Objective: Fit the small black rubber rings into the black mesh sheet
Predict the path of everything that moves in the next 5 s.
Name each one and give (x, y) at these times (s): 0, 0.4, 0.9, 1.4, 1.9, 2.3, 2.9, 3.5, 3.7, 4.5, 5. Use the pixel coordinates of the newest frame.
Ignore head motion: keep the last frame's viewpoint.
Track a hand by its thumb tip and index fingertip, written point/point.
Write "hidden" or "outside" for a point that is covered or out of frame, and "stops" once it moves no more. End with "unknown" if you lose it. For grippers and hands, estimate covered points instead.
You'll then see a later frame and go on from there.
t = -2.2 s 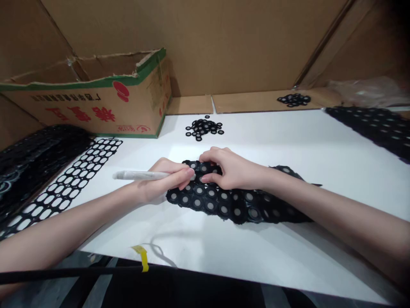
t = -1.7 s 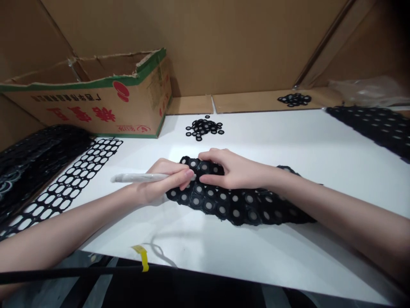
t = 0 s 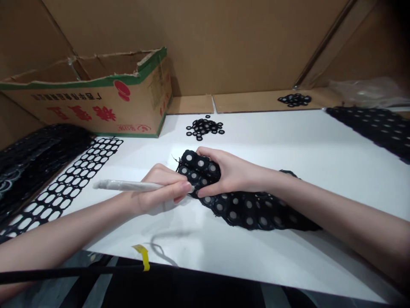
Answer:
black rubber mesh sheet with rings: (243, 205) (244, 205) (244, 205) (244, 206) (246, 205) (250, 199) (246, 204) (245, 206) stops
white pen-shaped tool: (141, 187) (143, 183) (143, 181) (150, 179) (146, 164) (150, 157) (156, 169) (160, 172) (155, 168) (153, 176) (155, 181)
left hand: (190, 182)/(172, 205) (191, 181)/(169, 201) (191, 179)/(169, 201) (195, 187)/(169, 204) (181, 158)/(174, 185) (182, 152)/(169, 175) (193, 164)/(183, 184) (198, 168)/(180, 186) (191, 160)/(179, 182) (195, 170)/(180, 192) (199, 177)/(179, 196)
right hand: (198, 195)/(195, 167) (198, 195)/(192, 165) (198, 196)/(191, 165) (198, 196)/(191, 166) (197, 184)/(199, 171) (203, 182)/(214, 172) (201, 173)/(207, 172) (203, 173)/(209, 172) (201, 179)/(205, 172) (202, 183)/(217, 173) (202, 186)/(210, 179)

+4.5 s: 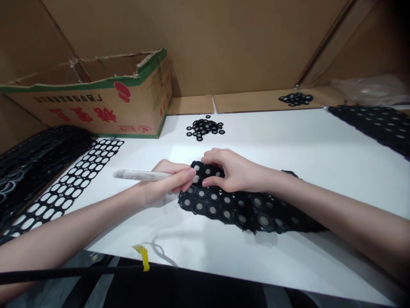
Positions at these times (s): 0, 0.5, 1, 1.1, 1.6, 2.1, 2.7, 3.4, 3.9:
black rubber mesh sheet with rings: (247, 206) (247, 207) (251, 212) (250, 212) (250, 212) (252, 214) (253, 214) (253, 211) (250, 210)
white pen-shaped tool: (153, 176) (156, 181) (145, 185) (145, 185) (149, 184) (148, 190) (147, 181) (149, 166) (155, 169)
left hand: (195, 170)/(180, 192) (199, 176)/(179, 196) (191, 181)/(173, 205) (191, 182)/(173, 204) (195, 184)/(172, 202) (193, 181)/(178, 201) (194, 184)/(168, 200) (188, 166)/(167, 189) (194, 161)/(180, 182)
right hand: (202, 183)/(217, 173) (202, 186)/(211, 179) (201, 197)/(202, 181) (201, 197)/(201, 181) (201, 198)/(204, 181) (198, 203)/(197, 174) (198, 201)/(197, 174) (204, 191)/(212, 179) (203, 173)/(207, 171)

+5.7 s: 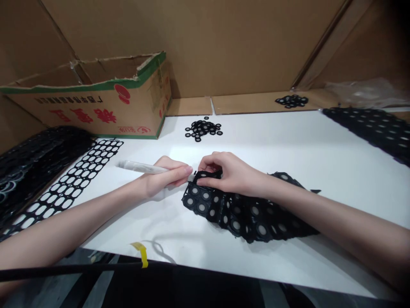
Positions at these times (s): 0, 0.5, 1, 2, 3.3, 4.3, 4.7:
black rubber mesh sheet with rings: (247, 211) (246, 212) (246, 212) (246, 214) (250, 215) (243, 209) (225, 165)
white pen-shaped tool: (154, 169) (152, 174) (148, 172) (150, 172) (131, 166) hidden hidden
left hand: (192, 170)/(173, 187) (192, 168)/(176, 187) (188, 171)/(170, 191) (189, 168)/(171, 189) (166, 156)/(163, 152) (166, 180)/(182, 166) (162, 98)/(169, 86)
right hand: (198, 183)/(203, 179) (196, 187)/(203, 176) (198, 187)/(203, 174) (191, 193)/(186, 165) (191, 194)/(190, 170) (179, 164)/(178, 154) (233, 159)/(222, 156)

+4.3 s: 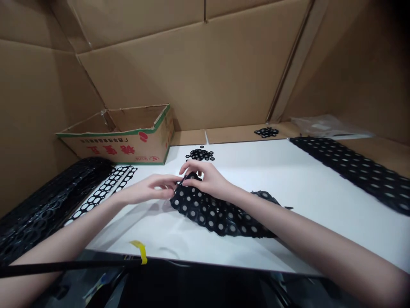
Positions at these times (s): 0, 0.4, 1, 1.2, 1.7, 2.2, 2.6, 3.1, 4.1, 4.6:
black rubber mesh sheet with rings: (225, 212) (211, 182) (185, 180) (197, 217) (194, 217) (196, 215) (197, 211) (199, 204) (202, 201) (202, 202)
left hand: (175, 194)/(185, 185) (174, 149)/(177, 141) (136, 195)/(142, 186) (142, 255)/(150, 258) (205, 165)/(197, 148) (213, 169)/(217, 162) (217, 162)/(215, 162) (212, 160)/(212, 165) (215, 156)/(219, 157) (213, 157)/(219, 160)
right hand: (183, 183)/(182, 177) (216, 179)/(212, 177) (228, 150)/(222, 151) (217, 157)/(215, 156) (212, 164)/(209, 158) (211, 168)/(211, 168) (210, 166)/(216, 170) (213, 169)/(220, 171) (215, 163)/(216, 170) (215, 165)/(220, 173)

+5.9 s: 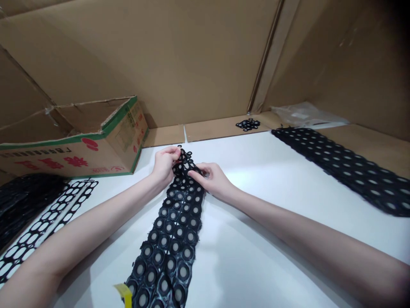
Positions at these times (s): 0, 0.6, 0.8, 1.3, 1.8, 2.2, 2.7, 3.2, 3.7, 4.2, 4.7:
small black rubber ring: hidden hidden hidden hidden hidden hidden (188, 154) (193, 157) (196, 160) (187, 149) (165, 143)
left hand: (183, 152)/(182, 152) (190, 158)/(193, 163) (191, 159)/(192, 162) (190, 157)/(189, 158) (194, 164)/(195, 163) (194, 161)/(193, 163) (191, 151)/(189, 155) (196, 152)/(194, 158) (199, 157)/(200, 164) (190, 147)/(187, 150) (168, 152)/(167, 140)
right hand: (189, 172)/(194, 180) (191, 167)/(192, 173) (193, 168)/(191, 176) (192, 168)/(193, 176) (194, 167)/(192, 171) (195, 167)/(195, 172) (194, 169)/(191, 173) (195, 169)/(190, 173) (193, 170)/(190, 175) (196, 169)/(190, 171) (201, 163)/(194, 163)

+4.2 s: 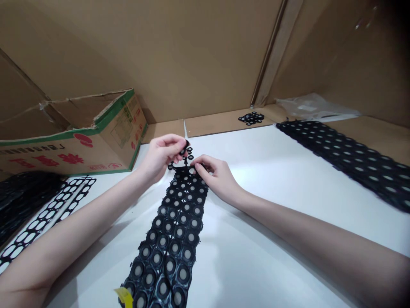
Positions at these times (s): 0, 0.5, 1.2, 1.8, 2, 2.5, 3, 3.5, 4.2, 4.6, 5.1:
small black rubber ring: (186, 145) (164, 138) (165, 143) stops
left hand: (189, 142)/(187, 145) (167, 148)/(165, 136) (183, 160)/(185, 154) (192, 166)/(195, 162) (190, 163)/(195, 166) (185, 159)/(191, 166) (183, 154)/(186, 160) (167, 143)/(169, 144) (184, 163)/(189, 159) (189, 171)/(192, 160) (187, 167)/(190, 174)
right hand: (196, 165)/(190, 168) (202, 160)/(194, 160) (197, 160)/(195, 156) (188, 174)/(196, 180) (186, 174)/(191, 180) (186, 176)/(192, 182) (185, 176)/(188, 180) (185, 179)/(194, 179) (186, 181)/(189, 172) (191, 176)/(188, 168) (186, 180)/(191, 182)

